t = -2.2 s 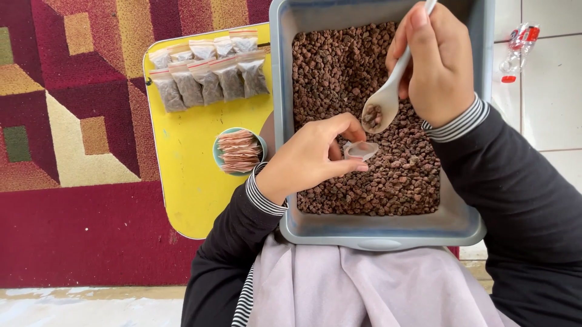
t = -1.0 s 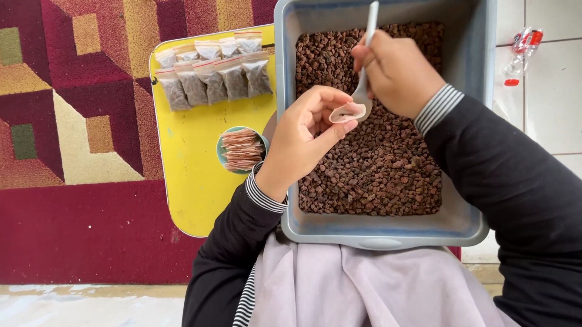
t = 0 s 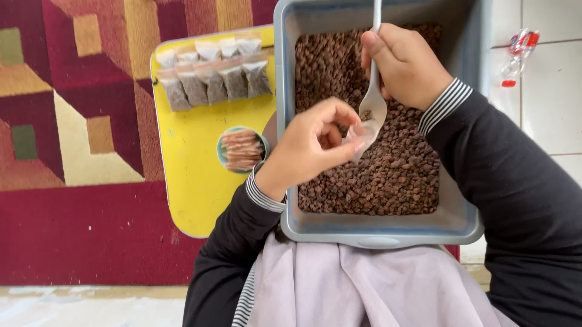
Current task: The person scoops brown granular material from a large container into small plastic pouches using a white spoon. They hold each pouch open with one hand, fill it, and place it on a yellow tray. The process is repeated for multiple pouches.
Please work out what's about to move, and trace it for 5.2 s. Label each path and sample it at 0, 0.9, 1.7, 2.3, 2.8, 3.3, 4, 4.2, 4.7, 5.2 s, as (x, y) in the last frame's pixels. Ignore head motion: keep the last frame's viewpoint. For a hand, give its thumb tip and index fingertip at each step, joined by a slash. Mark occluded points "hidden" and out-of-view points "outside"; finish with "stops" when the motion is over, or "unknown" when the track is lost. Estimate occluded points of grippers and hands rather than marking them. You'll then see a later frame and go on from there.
white plastic spoon: (375, 68) (415, 101) (346, 83) (341, 98) (392, 56) (411, 80) (372, 85) (364, 107) (370, 123) (365, 114)
small clear zip pouch: (362, 138) (358, 132) (346, 124) (347, 130) (356, 147) (354, 140) (346, 128) (334, 118) (339, 113) (341, 98)
left hand: (364, 144)/(357, 131) (360, 142)/(359, 115) (357, 136)/(357, 110) (358, 137)/(361, 115) (366, 159)/(346, 134) (364, 151)/(345, 124) (349, 124)/(352, 110) (327, 110)/(336, 93) (347, 128)/(344, 107) (339, 122)/(336, 85)
right hand: (365, 34)/(369, 66) (419, 94)/(385, 103) (336, 71)/(344, 85) (330, 93)/(349, 107) (400, 6)/(386, 41) (426, 50)/(400, 73) (359, 85)/(353, 102) (364, 112)/(363, 123) (339, 139)/(348, 138) (337, 125)/(338, 131)

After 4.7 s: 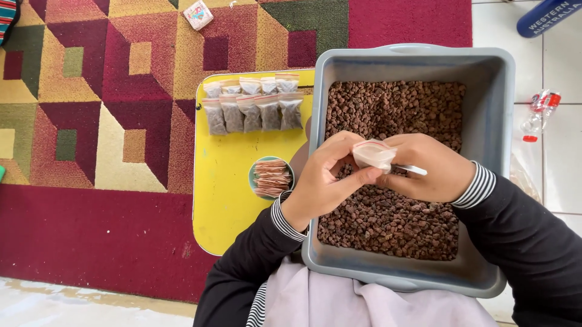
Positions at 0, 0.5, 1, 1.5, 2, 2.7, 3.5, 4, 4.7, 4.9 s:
white plastic spoon: (400, 167) (396, 160) (403, 155) (401, 128) (396, 115) (389, 118) (383, 120) (375, 134) (397, 131) (421, 119)
small clear zip pouch: (373, 156) (376, 144) (370, 146) (370, 174) (381, 171) (374, 156) (374, 153) (377, 159) (389, 197) (389, 200)
left hand: (381, 172)/(379, 152) (374, 165)/(373, 132) (380, 164)/(386, 138) (381, 172)/(365, 174) (395, 190)/(392, 162) (378, 169)/(384, 137) (377, 166)/(376, 135) (379, 169)/(380, 146) (395, 210)/(392, 191) (388, 209)/(392, 195)
right hand: (369, 179)/(377, 179) (370, 167)/(368, 171) (373, 162)/(372, 155) (389, 117)/(379, 129) (388, 102)/(392, 113) (382, 105)/(385, 112) (381, 110)/(379, 114) (363, 127)/(392, 139) (387, 103)/(392, 126) (430, 69)/(419, 107)

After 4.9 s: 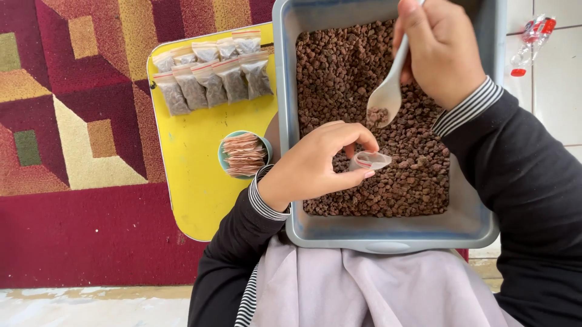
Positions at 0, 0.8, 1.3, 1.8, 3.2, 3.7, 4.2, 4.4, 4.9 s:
white plastic spoon: (398, 64) (445, 94) (397, 62) (373, 97) (406, 78) (401, 113) (447, 67) (402, 65) (400, 122)
small clear zip pouch: (369, 163) (369, 151) (365, 142) (365, 137) (366, 167) (367, 157) (362, 136) (360, 133) (362, 145)
left hand: (369, 173)/(372, 157) (374, 166)/(370, 140) (368, 156)/(359, 94) (367, 150)/(367, 108) (375, 186)/(345, 158) (377, 173)/(343, 151) (370, 150)/(364, 116) (367, 148)/(366, 112) (375, 159)/(371, 142)
right hand: outside/(396, 49) (478, 71)/(432, 88) (405, 43)/(384, 54) (357, 79)/(371, 98) (411, 19)/(399, 60) (412, 92)/(385, 106) (487, 39)/(440, 49) (392, 38)/(388, 62) (372, 104)/(395, 119)

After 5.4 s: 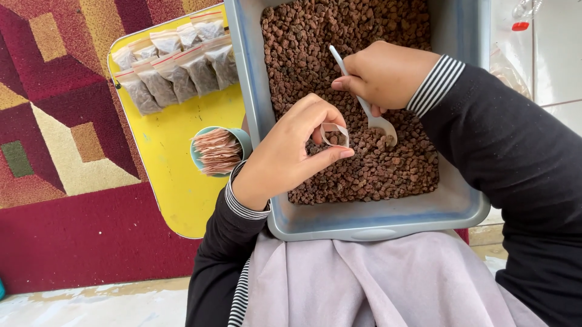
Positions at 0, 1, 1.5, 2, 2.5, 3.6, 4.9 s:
white plastic spoon: (362, 98) (358, 76) (376, 52) (384, 49) (420, 68) (349, 122) (356, 54)
small clear zip pouch: (335, 136) (336, 133) (337, 136) (337, 138) (335, 134) (323, 110) (313, 109)
left hand: (351, 151)/(343, 134) (347, 147)/(354, 120) (349, 151)/(345, 103) (348, 151)/(344, 108) (347, 147)/(344, 99) (328, 133)/(319, 112) (330, 128)/(331, 94)
right hand: (334, 86)/(357, 100) (336, 47)/(353, 73) outside/(371, 29) outside/(375, 33) (449, 61)/(398, 56) (315, 139)/(327, 134) (343, 67)/(344, 64)

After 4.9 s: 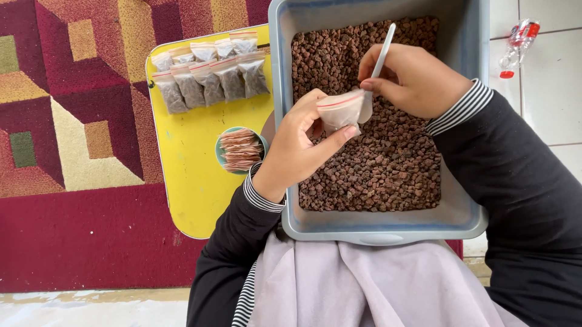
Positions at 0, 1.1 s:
small clear zip pouch: (341, 112) (356, 136)
left hand: (356, 128)/(358, 101) (373, 158)/(366, 136)

